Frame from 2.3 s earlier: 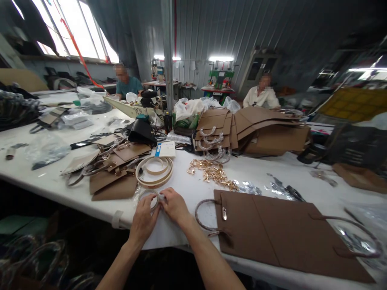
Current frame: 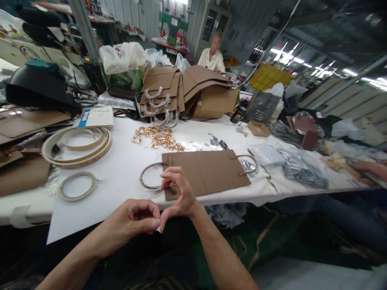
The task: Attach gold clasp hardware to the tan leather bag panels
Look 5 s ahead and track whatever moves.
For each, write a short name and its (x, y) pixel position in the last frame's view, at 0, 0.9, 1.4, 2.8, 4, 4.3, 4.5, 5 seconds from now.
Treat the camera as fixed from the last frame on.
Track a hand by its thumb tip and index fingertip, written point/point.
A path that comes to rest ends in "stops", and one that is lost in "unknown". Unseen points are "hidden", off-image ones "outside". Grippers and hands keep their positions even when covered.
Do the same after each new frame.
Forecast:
small piece of tape: (160, 228) (180, 228) (183, 227) (186, 185) (201, 169) stops
left hand: (163, 222)/(160, 228) (181, 220)/(176, 227) (181, 216)/(177, 228) unknown
right hand: (154, 229)/(162, 178) (173, 231)/(180, 177) (175, 225)/(183, 177) (189, 181)/(188, 183) (203, 167)/(201, 169) stops

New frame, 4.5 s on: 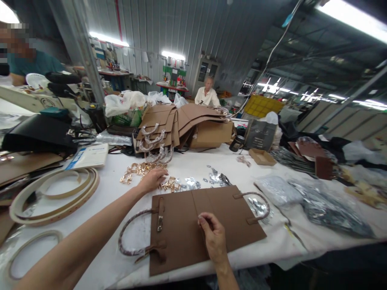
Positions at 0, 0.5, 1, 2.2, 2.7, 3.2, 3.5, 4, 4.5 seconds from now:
small piece of tape: (200, 217) (199, 217) (196, 208) (188, 254) hidden hidden hidden hidden hidden
gold twist-lock clasp: hidden (175, 186) (183, 199) (185, 258) (188, 283) (191, 281) outside outside outside
left hand: (168, 178)/(169, 177) (175, 187)/(175, 189) (181, 202)/(183, 195) (184, 262)/(191, 256) (183, 270)/(190, 267) outside/(186, 272) outside outside outside
right hand: (200, 218)/(200, 217) (202, 216)/(200, 216) (199, 213)/(199, 211) (194, 259)/(186, 250) (201, 274)/(195, 275) outside/(182, 287) outside outside outside

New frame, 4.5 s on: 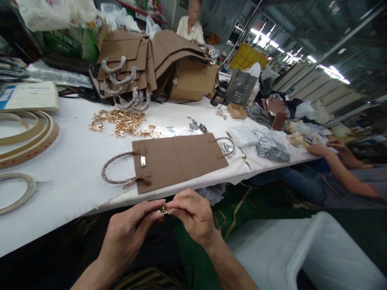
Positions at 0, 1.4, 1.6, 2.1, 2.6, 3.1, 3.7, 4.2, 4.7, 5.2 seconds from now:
gold twist-lock clasp: (163, 209) (152, 160) (147, 161) (146, 161) (148, 160) (148, 161) (145, 163) (145, 165) stops
left hand: (161, 214)/(166, 204) (142, 148)/(144, 149) (139, 138)/(138, 145) (147, 144)/(136, 143) (145, 140)/(141, 154) (143, 140)/(140, 153) (144, 142)/(141, 153) (144, 144)/(139, 154) (144, 144)/(139, 154) (142, 150)/(142, 159)
right hand: (170, 211)/(166, 208) (151, 155)/(151, 156) (149, 156)/(148, 158) (148, 157)/(149, 159) (151, 156)/(151, 159) (151, 157)/(150, 160) (148, 161)/(145, 163) (146, 162)/(144, 164) stops

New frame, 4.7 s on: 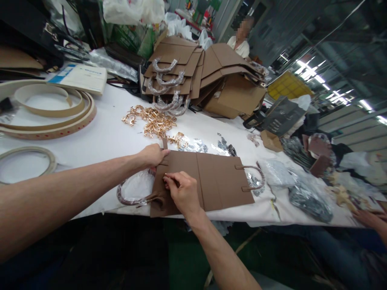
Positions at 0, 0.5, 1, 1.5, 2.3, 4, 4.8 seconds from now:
gold twist-lock clasp: (166, 179) (166, 181) (173, 178) (174, 178) (180, 175) (174, 178) (167, 180)
left hand: (170, 151)/(161, 159) (170, 160)/(164, 168) (162, 184)/(162, 171) (174, 155)/(156, 162) (174, 152)/(162, 167) (172, 153)/(166, 164) (171, 154)/(161, 169)
right hand: (167, 177)/(164, 177) (168, 177)/(165, 177) (173, 177)/(168, 176) (174, 175)/(172, 175) (179, 173)/(176, 172) (173, 177)/(168, 176) (169, 179)/(164, 177)

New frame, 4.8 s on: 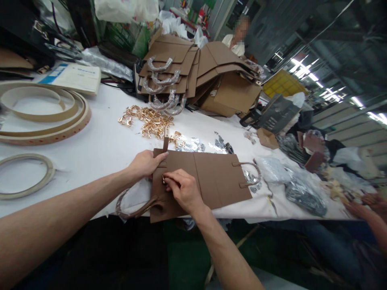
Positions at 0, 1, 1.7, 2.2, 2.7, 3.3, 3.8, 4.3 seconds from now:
gold strap loop fitting: hidden hidden hidden (181, 142) (185, 156) (175, 165) (174, 161) (165, 158)
left hand: (168, 154)/(159, 169) (171, 161)/(162, 166) (148, 179)/(154, 169) (133, 201)/(137, 189) (157, 166)/(165, 155) (165, 151)/(160, 158) stops
right hand: (166, 179)/(162, 177) (162, 182)/(160, 178) (190, 160)/(187, 153) (183, 146)/(181, 144) (184, 160)/(186, 153) (176, 167)/(176, 164) (175, 162)/(171, 159) (169, 159)/(166, 157)

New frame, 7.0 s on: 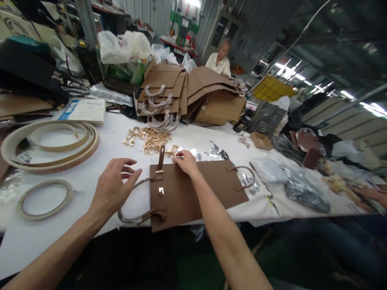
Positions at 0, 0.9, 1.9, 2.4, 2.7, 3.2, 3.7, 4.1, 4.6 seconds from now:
gold strap loop fitting: (175, 154) (165, 214) (166, 218) (161, 220) (165, 218) (167, 218) (165, 219) (162, 218) (173, 210)
left hand: (140, 170)/(136, 165) (169, 231)/(166, 218) (164, 219)/(167, 222) (170, 226)/(163, 233) (163, 215)/(160, 211) (168, 216)/(166, 211) (170, 222)/(167, 214) (167, 225)/(168, 222) (171, 220)/(167, 204)
right hand: (174, 159)/(176, 156) (169, 212)/(168, 211) (171, 217)/(165, 221) (170, 220)/(163, 218) (171, 219)/(166, 217) (175, 218)/(171, 223) (173, 220)/(166, 220) (168, 220)/(162, 218) (223, 207)/(215, 187)

